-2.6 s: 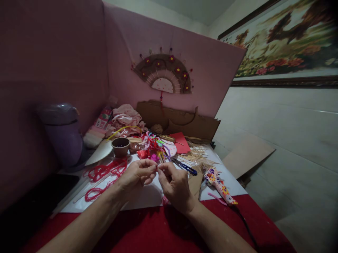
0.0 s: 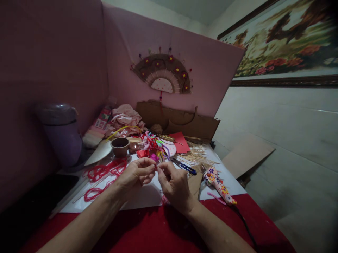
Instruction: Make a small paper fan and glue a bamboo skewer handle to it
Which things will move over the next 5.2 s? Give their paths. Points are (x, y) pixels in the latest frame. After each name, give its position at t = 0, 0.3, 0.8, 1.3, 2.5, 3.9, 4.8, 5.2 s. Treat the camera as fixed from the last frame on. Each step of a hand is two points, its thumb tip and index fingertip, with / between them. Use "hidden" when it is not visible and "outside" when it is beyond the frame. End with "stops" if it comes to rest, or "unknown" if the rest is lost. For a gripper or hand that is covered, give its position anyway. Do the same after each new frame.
red yarn tassel with bead: (162, 187) (162, 187) (162, 187) (160, 176) (160, 186) (161, 187) stops
left hand: (158, 167)/(155, 165) (158, 167)/(155, 165) (158, 167)/(155, 165) (156, 167)/(155, 160) (151, 156)/(152, 164) (156, 165)/(157, 171) (155, 167)/(157, 170) (156, 169)/(157, 171)

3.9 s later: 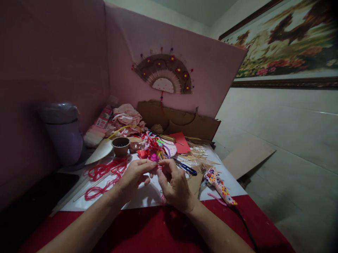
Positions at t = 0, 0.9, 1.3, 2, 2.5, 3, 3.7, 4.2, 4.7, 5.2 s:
left hand: (157, 164)/(157, 171) (156, 167)/(157, 170) (157, 169)/(157, 171) (158, 167)/(157, 169) (159, 170)/(158, 168) (159, 168)/(158, 167) (159, 168)/(158, 165) stops

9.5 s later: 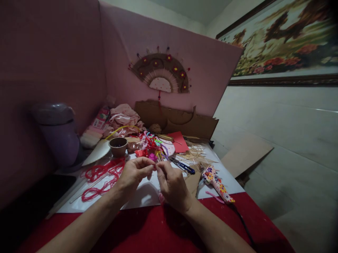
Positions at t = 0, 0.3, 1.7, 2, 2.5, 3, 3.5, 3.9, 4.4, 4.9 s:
left hand: (156, 167)/(154, 165) (155, 166)/(153, 163) (155, 166)/(152, 160) (155, 167)/(152, 161) (154, 165)/(153, 159) (149, 161)/(153, 166) (155, 164)/(155, 167) (156, 165)/(156, 169) (157, 168)/(156, 170) (159, 167)/(157, 169)

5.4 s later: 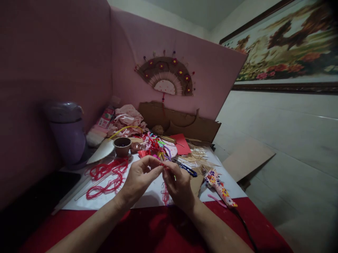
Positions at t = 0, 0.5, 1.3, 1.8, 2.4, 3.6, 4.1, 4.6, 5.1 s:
red yarn tassel with bead: (165, 188) (165, 188) (165, 188) (165, 187) (164, 188) (199, 138) (196, 138) (196, 138) hidden
thin threading wire: hidden hidden (158, 164) (154, 160) (158, 165) (147, 156) (151, 159) (153, 161) (160, 166)
left hand: (163, 167)/(162, 166) (159, 162)/(160, 168) (158, 161)/(155, 165) (152, 157)/(152, 158) (159, 162)/(157, 169) (149, 155)/(145, 153) (152, 158)/(149, 157) (156, 163)/(154, 162) (161, 167)/(160, 163)
right hand: (165, 171)/(161, 165) (164, 172)/(159, 165) (163, 170)/(161, 168) (163, 169)/(161, 169) (162, 170)/(158, 168) (201, 131)/(202, 132) (206, 129)/(205, 130) (202, 127)/(201, 127) (169, 169)/(166, 168)

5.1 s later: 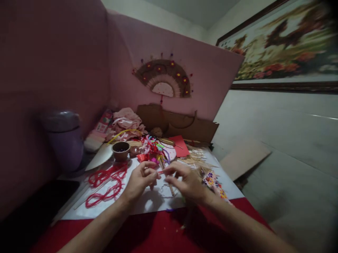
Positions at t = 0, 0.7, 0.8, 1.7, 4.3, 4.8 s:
red paper sheet: (179, 146) (179, 146) (179, 146) (179, 146) hidden (173, 134)
thin threading wire: (160, 172) (189, 148) (193, 149) hidden hidden hidden
left hand: (160, 173)/(159, 168) (160, 168)/(159, 177) (159, 167)/(159, 180) (162, 180)/(160, 191) unknown
right hand: (168, 175)/(165, 173) (189, 152)/(188, 153) (193, 150)/(192, 152) (134, 135)/(134, 135) (202, 162)/(203, 169) (198, 155)/(193, 154)

